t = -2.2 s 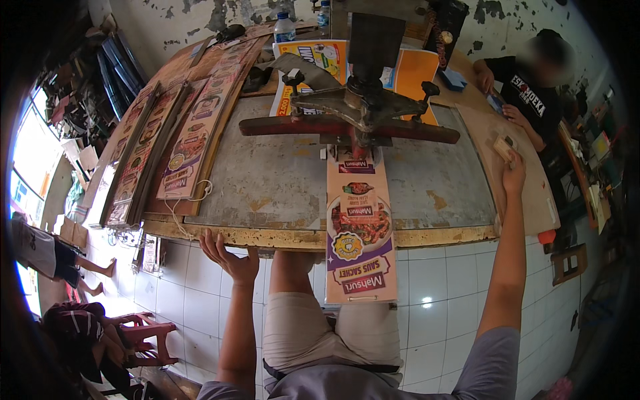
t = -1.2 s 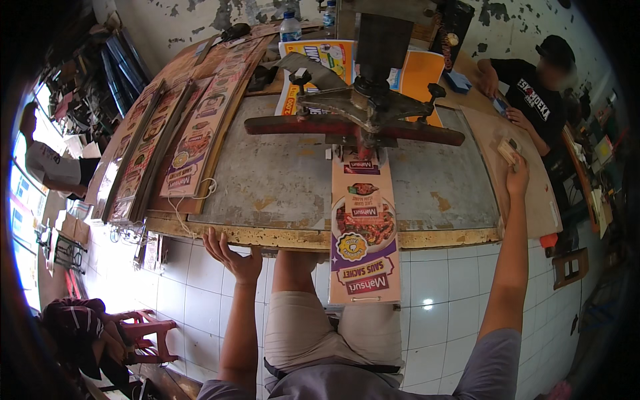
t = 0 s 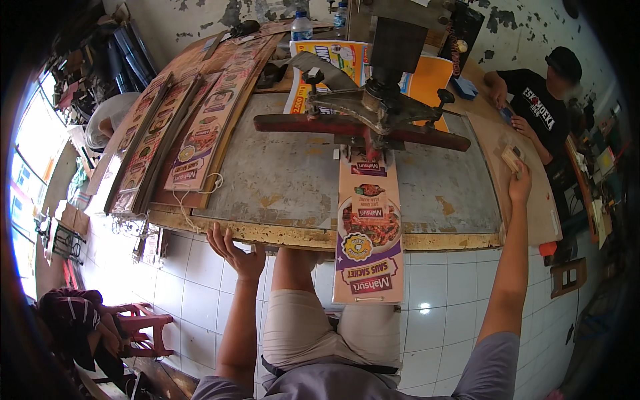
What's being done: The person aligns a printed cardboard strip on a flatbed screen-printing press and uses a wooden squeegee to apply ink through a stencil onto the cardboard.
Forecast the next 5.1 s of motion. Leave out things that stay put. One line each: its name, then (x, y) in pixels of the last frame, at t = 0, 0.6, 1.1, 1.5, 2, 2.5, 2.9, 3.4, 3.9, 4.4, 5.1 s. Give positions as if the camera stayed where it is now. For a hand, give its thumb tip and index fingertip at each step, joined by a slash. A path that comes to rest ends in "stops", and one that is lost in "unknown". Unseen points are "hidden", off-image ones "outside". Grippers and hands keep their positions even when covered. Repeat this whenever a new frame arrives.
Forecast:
printed Mahsuri cardboard strip: (369, 222) (369, 222) (371, 218) (372, 213) (371, 206) (374, 211) (383, 216) (378, 199) (376, 189) (359, 178) (368, 178)
left hand: (255, 235)/(227, 228) (256, 236)/(229, 228) (257, 237)/(233, 225) (252, 244)/(232, 225) (311, 153)/(313, 140) (344, 117)/(349, 108) (342, 114)/(346, 107) (339, 108)/(340, 101) (339, 112)/(338, 105) (316, 122)/(313, 113) (355, 245)/(351, 206)
right hand: (515, 172)/(517, 160) (516, 166)/(521, 157) (365, 307)/(381, 266) (377, 295)/(372, 267) (374, 288)/(372, 259) (379, 294)/(373, 264) (387, 290)/(379, 259) (380, 274)/(378, 239) (373, 263)/(379, 222) (361, 257)/(368, 216) (372, 241)/(379, 208)

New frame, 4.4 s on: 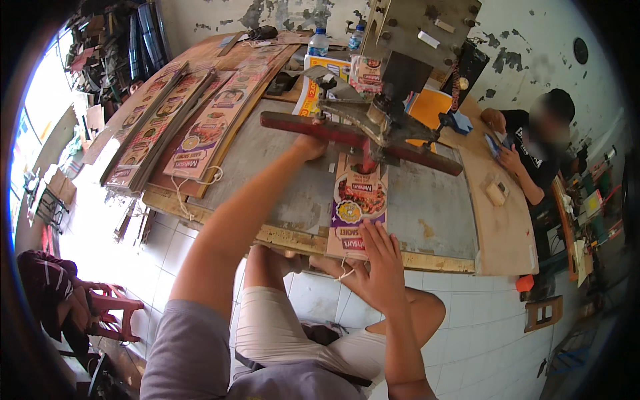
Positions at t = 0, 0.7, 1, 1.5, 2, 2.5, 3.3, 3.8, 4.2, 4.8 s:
left hand: (329, 137)/(327, 129) (348, 251)/(350, 215) (350, 251)/(354, 222) (345, 246)/(355, 224) (346, 247)/(354, 226) (344, 250)/(355, 228) (348, 241)/(352, 208) (345, 237)/(348, 202) stops
right hand: (351, 264)/(364, 227) (363, 252)/(375, 222) (360, 252)/(375, 223) (358, 249)/(374, 219) (359, 251)/(374, 220) (360, 255)/(374, 222) (374, 238)/(390, 208) (373, 239)/(390, 210) stops

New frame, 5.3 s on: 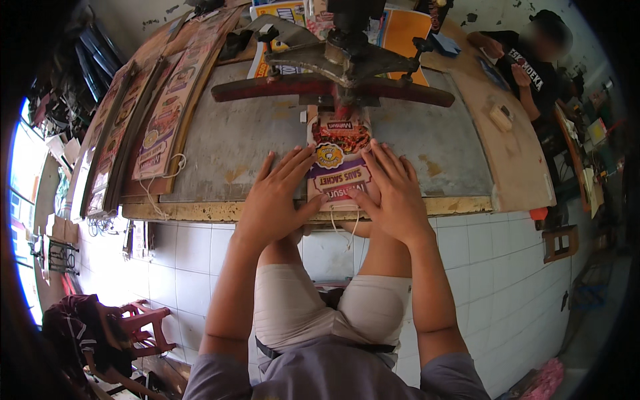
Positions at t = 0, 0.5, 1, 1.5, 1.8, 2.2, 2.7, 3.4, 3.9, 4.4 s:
small wooden block: (501, 117) (501, 117) (501, 117) (501, 117) (497, 117) (494, 125) (362, 188) (336, 138) stops
printed Mahsuri cardboard strip: (340, 143) (342, 148) (342, 149) (345, 148) (342, 149) (346, 147) (337, 132) (336, 162) stops
right hand: (354, 194)/(369, 152) (387, 185)/(390, 152) (369, 189)/(374, 151) (485, 121)/(492, 108) (493, 123)/(500, 112) (494, 133)/(495, 119) (377, 225)/(367, 197) (346, 161)/(336, 138) (344, 159)/(335, 135) (347, 156)/(344, 134)

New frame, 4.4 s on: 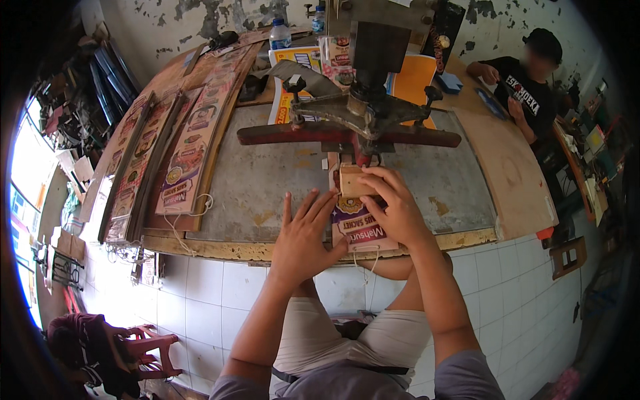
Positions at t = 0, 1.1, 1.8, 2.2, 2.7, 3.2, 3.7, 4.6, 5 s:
left hand: (341, 240)/(334, 195) (332, 204)/(331, 177) (332, 206)/(328, 174) (338, 207)/(329, 173) (334, 206)/(331, 169) (339, 201)/(332, 169) (336, 199)/(335, 161) (336, 192)/(333, 158) (335, 195)/(334, 164)
right hand: (365, 200)/(363, 180) (384, 189)/(385, 164) stops

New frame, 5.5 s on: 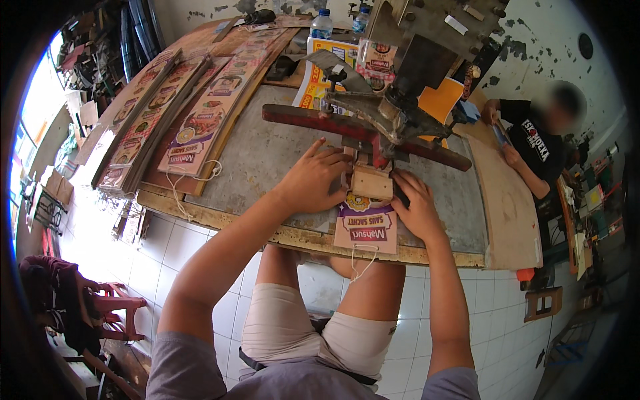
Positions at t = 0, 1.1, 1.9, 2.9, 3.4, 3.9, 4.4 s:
left hand: (340, 190)/(347, 169) (341, 192)/(348, 164) (331, 189)/(344, 163) (333, 202)/(342, 162) stops
right hand: (392, 199)/(395, 173) (392, 199)/(395, 173) (388, 198)/(393, 172) (388, 175)/(398, 163) (383, 164)/(395, 151) (382, 159)/(391, 150) (385, 160)/(391, 145)

